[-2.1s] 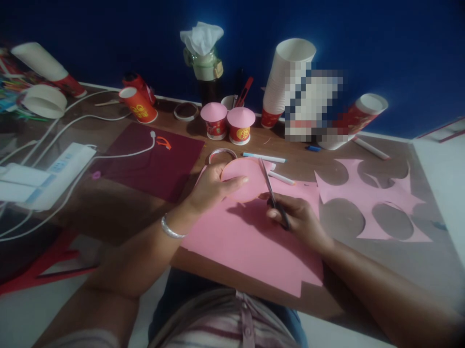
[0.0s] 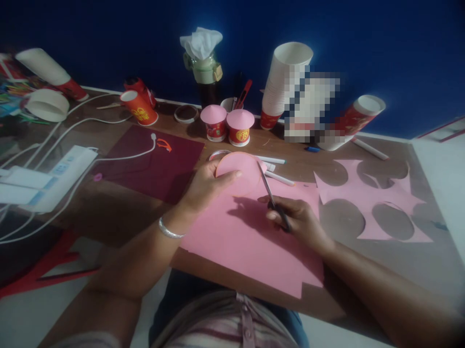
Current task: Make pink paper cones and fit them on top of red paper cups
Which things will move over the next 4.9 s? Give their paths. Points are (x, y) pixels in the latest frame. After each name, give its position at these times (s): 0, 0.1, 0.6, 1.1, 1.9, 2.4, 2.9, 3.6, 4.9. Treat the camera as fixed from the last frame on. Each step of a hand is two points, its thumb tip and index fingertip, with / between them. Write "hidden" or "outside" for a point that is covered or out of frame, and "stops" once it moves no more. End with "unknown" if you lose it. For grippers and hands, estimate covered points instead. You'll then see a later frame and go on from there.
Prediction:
black-handled scissors: (270, 196) (270, 196) (270, 196) (270, 196) (271, 197) (271, 198) (270, 198) (270, 198) (321, 176)
right hand: (263, 212)/(257, 205) (263, 213)/(257, 204) (262, 212)/(255, 202) (262, 211)/(255, 203) (263, 212)/(257, 205) (264, 213)/(259, 207) (263, 214)/(257, 205) (263, 214)/(257, 206) (306, 179)/(302, 183)

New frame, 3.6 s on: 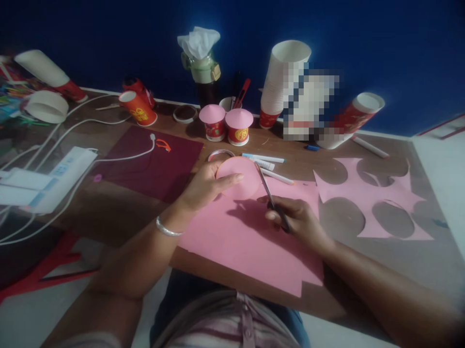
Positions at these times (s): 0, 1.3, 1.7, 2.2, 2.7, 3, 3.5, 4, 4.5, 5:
pink paper circle: (239, 177) (240, 172) (238, 170) (247, 182) (250, 182) (249, 178) (250, 176) (245, 195) (247, 188) (234, 182)
black-handled scissors: (270, 197) (320, 175) (307, 175) (276, 175) (278, 174) (282, 172) (278, 173) (271, 185) (281, 175) (266, 183)
small pink paper scrap: hidden (333, 153) (382, 213) stops
left hand: (247, 175)/(246, 168) (243, 171)/(242, 165) (241, 168)/(240, 163) (247, 178)/(244, 178) (247, 175)/(236, 181) (244, 173)/(236, 178) (245, 173)/(241, 174) (255, 193)/(250, 190) (255, 185)/(251, 179) (243, 173)/(243, 171)
right hand: (262, 213)/(256, 205) (305, 177)/(301, 182) (291, 184)/(288, 178) (257, 188)/(265, 176) (260, 188)/(267, 175) (266, 183)/(271, 173) (262, 185)/(268, 175) (255, 198)/(258, 183) (261, 189)/(268, 169) (257, 200)/(256, 190)

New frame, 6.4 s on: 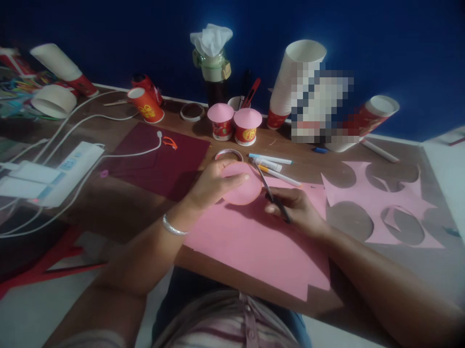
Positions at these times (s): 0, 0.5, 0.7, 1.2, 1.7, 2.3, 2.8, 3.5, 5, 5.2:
pink paper circle: (242, 183) (242, 183) (242, 183) (240, 180) (244, 175) (255, 182) (257, 182) (257, 180) (238, 163) (239, 164)
black-handled scissors: (267, 189) (267, 189) (267, 189) (271, 186) (270, 188) (284, 178) (288, 175) (291, 173) (272, 186) (269, 187)
left hand: (253, 176)/(251, 173) (252, 177)/(249, 173) (252, 176)/(248, 173) (251, 171)/(248, 167) (249, 165)/(248, 163) (258, 177)/(250, 181) (256, 178)/(249, 181) (258, 182)/(251, 183) (248, 167)/(238, 150) (248, 168)/(241, 154)
right hand: (262, 211)/(271, 211) (262, 210)/(274, 213) (262, 210)/(274, 214) (267, 199)/(259, 196) (266, 201)/(268, 208) (267, 191)/(271, 178) (270, 187)/(273, 177) (275, 183)/(278, 172) (262, 199)/(259, 188) (258, 201)/(257, 193)

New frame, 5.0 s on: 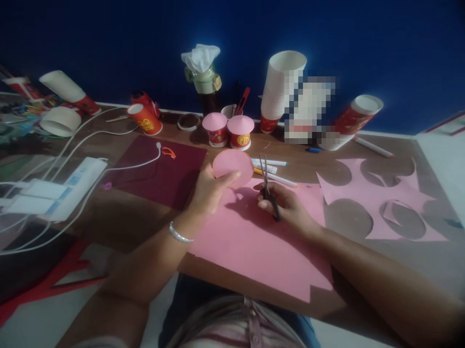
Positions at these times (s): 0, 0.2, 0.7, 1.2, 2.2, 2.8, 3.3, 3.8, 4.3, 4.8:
pink paper circle: (233, 168) (233, 169) (239, 173) (239, 177) (233, 168) stops
black-handled scissors: (266, 188) (264, 189) (263, 190) (264, 189) (260, 193) (256, 200) stops
left hand: (242, 172)/(232, 155) (242, 172)/(235, 159) (249, 177)/(243, 163) (250, 179)/(244, 165) (241, 169)/(238, 165) (238, 167)/(236, 167) stops
right hand: (256, 201)/(255, 191) (253, 204)/(253, 195) (252, 202)/(254, 197) (252, 202)/(258, 202) (249, 208)/(252, 201) (247, 215)/(249, 213) (247, 216)/(256, 219) (249, 214)/(253, 215) (251, 214)/(251, 208) (251, 214)/(251, 208)

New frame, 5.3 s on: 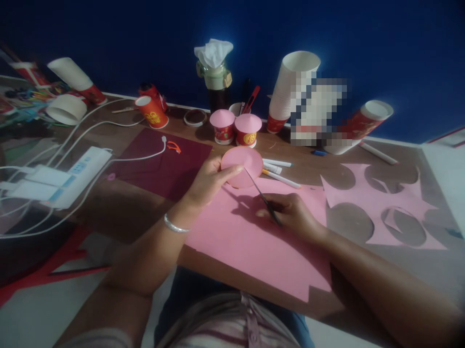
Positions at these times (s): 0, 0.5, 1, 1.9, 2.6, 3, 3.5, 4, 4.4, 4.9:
pink paper circle: (242, 166) (242, 166) (243, 167) (255, 186) (259, 200) (259, 200) (259, 200) (259, 200) (259, 200) hidden
black-handled scissors: (264, 198) (264, 198) (264, 198) (295, 198) (315, 216) (312, 211) (312, 207) (298, 214) stops
left hand: (245, 165)/(243, 166) (245, 165)/(243, 165) (246, 166)/(244, 166) (248, 181)/(256, 180) (235, 183)/(250, 184) (252, 208)/(259, 185) (254, 201)/(253, 196) (252, 193)/(252, 194) (252, 185)/(253, 178) (257, 192)/(256, 185)
right hand: (254, 212)/(256, 211) (254, 213)/(255, 210) (253, 212)/(257, 213) (302, 201)/(300, 197) (329, 218)/(308, 199) (328, 210)/(316, 196) (328, 215)/(306, 189) (306, 192)/(302, 188) (286, 177)/(285, 181) (276, 185)/(273, 185)

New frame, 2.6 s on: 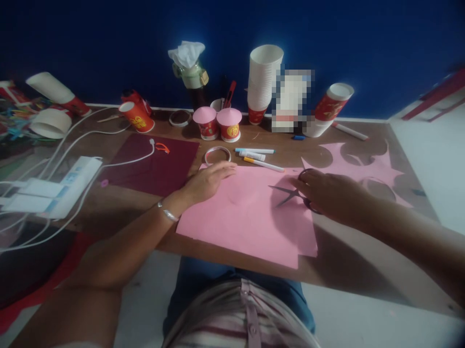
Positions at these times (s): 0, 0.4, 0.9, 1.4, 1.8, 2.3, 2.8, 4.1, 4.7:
black-handled scissors: (295, 192) (293, 188) (292, 185) (279, 191) stops
white marker with yellow cap: (264, 164) (264, 164) (264, 164) (264, 164) (256, 162) (255, 167) (254, 166) (252, 157) (252, 157)
white glue stick: (252, 156) (252, 156) (252, 156) (252, 156) (252, 156) (252, 156) (252, 156) (250, 152) (248, 169)
left hand: (223, 173)/(236, 173) (242, 195)/(246, 173) (243, 188)/(241, 183) (240, 181)/(240, 182) (239, 174)/(238, 167) (243, 178)/(243, 173) (242, 176)/(240, 175) (236, 171)/(235, 165) (244, 180)/(244, 169)
right hand: (311, 194)/(292, 180) (309, 187)/(298, 177) (310, 193)/(289, 172) (287, 173)/(285, 171) (270, 163)/(269, 167) (256, 168)/(256, 170) (258, 165)/(259, 169) (253, 156)/(251, 152) (246, 170)/(246, 169)

